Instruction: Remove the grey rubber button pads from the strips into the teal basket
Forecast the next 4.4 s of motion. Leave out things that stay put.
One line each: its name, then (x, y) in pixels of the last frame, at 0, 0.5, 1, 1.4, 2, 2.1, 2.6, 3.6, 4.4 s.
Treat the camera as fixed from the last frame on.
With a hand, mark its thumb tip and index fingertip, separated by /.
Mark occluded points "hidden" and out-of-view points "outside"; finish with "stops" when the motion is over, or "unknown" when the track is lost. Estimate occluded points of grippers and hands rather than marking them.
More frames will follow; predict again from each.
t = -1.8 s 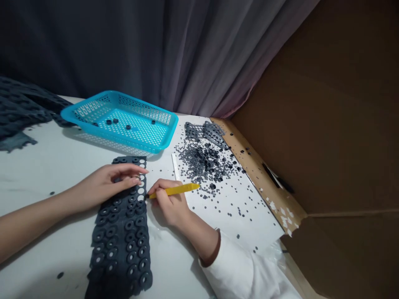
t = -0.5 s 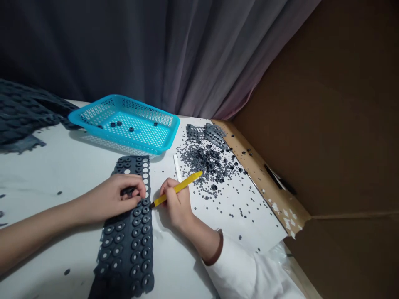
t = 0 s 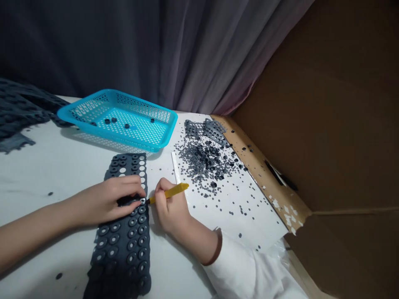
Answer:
yellow pen-shaped tool: (170, 193) (170, 190) (170, 191) (170, 195) (171, 193) (170, 193) (170, 194) (167, 202) (161, 195)
grey rubber strip of button pads: (122, 226) (124, 221) (126, 217) (125, 217) (128, 211) (128, 211) (128, 209) (127, 207) (126, 194)
grey rubber button pad: hidden hidden hidden hidden hidden hidden hidden (140, 184) (122, 114)
right hand: (159, 191)/(159, 198) (159, 189)/(160, 197) (159, 191)/(161, 198) (158, 195)/(160, 200) (160, 192)/(162, 199) (159, 192)/(162, 199) (159, 192)/(161, 199) (149, 187)/(154, 189) (149, 190)/(149, 189)

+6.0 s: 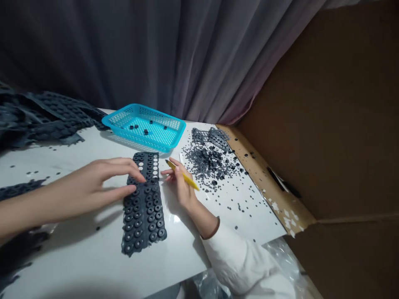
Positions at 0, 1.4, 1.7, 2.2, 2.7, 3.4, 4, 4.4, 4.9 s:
yellow pen-shaped tool: (183, 175) (179, 179) (176, 180) (175, 178) (175, 176) (178, 175) (173, 180) (170, 178) (179, 183)
grey rubber strip of button pads: (144, 202) (141, 206) (140, 208) (140, 209) (139, 207) (145, 210) stops
right hand: (175, 166)/(166, 164) (164, 179)/(168, 193) (161, 183)/(165, 196) (160, 182)/(163, 195) (161, 182)/(167, 193) (164, 177)/(169, 191) (160, 187)/(167, 199) (158, 191)/(161, 202) (164, 200)/(168, 206)

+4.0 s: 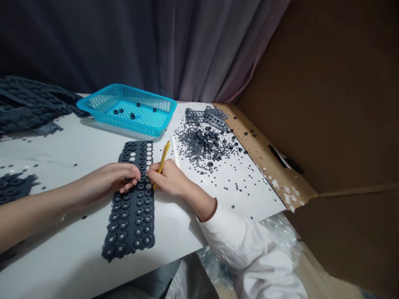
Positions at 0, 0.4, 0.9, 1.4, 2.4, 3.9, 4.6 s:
yellow pen-shaped tool: (161, 164) (158, 162) (169, 167) (173, 167) stops
grey rubber button pad: (148, 186) hidden hidden hidden (150, 190) (142, 115) (122, 106)
left hand: (136, 171)/(137, 182) (146, 191)/(153, 190) (147, 194)/(153, 195) (147, 192)/(152, 195) (144, 189)/(149, 196) (144, 95)/(137, 90) (121, 137)/(122, 142)
right hand: (148, 172)/(156, 184) (146, 176)/(150, 187) (152, 185)/(157, 191) (156, 188)/(162, 184) (158, 189)/(163, 184) (157, 189)/(162, 186) (155, 186)/(158, 184)

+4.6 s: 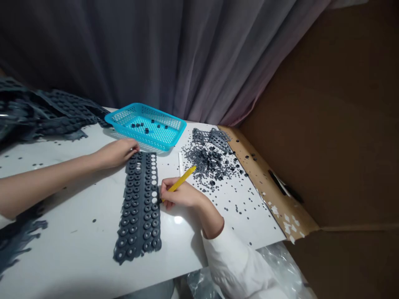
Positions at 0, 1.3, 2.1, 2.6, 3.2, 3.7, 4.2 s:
grey rubber strip of button pads: (140, 203) (128, 184) (129, 181) stops
left hand: (136, 148)/(136, 153) (139, 184)/(144, 184) (142, 180)/(143, 188) (142, 167)/(145, 171) (145, 186)/(149, 187) (143, 187)/(145, 196) (146, 186)/(145, 196)
right hand: (161, 198)/(165, 195) (154, 181)/(156, 182) (154, 179)/(157, 184) (159, 180)/(161, 184) (156, 182)/(158, 187) (162, 180)/(160, 182) (159, 183)/(160, 187)

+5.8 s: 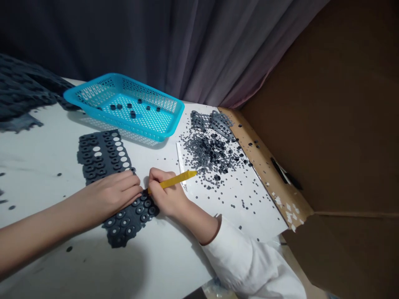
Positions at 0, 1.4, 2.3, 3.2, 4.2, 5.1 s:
handful of grey rubber button pads: hidden (128, 172) (128, 181) hidden (114, 189) (122, 191)
left hand: (135, 190)/(138, 200) (129, 164)/(136, 171) (126, 174)/(139, 172) (139, 199)/(144, 208) (133, 175)/(121, 194) (145, 210)/(153, 210)
right hand: (151, 182)/(156, 189) (157, 185)/(159, 190) (154, 188)/(159, 194) (153, 190)/(159, 195) (156, 193)/(165, 198) (154, 194)/(164, 197)

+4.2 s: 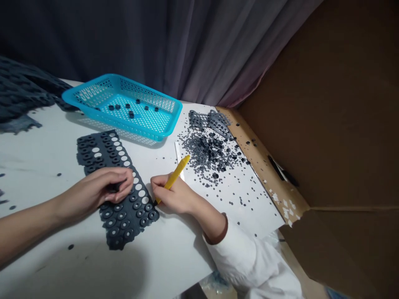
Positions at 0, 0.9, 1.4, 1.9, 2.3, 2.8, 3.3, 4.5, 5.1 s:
grey rubber strip of button pads: (115, 188) (115, 185) (116, 187) (115, 188) (115, 188) hidden hidden (127, 207) (127, 207)
handful of grey rubber button pads: (113, 188) (122, 190) (126, 191) (139, 182) (129, 187) hidden hidden (141, 182) (148, 114)
left hand: (132, 174)/(121, 193) (144, 208)/(153, 208) (145, 188)/(143, 193) (139, 175)/(145, 187) (128, 180)/(141, 185) unknown
right hand: (155, 192)/(164, 196) (154, 192)/(163, 195) (154, 194)/(163, 197) (156, 195)/(164, 197) (156, 202)/(165, 204) (154, 200)/(163, 205) (154, 202)/(162, 207) (160, 207)/(174, 217) (156, 192)/(161, 202)

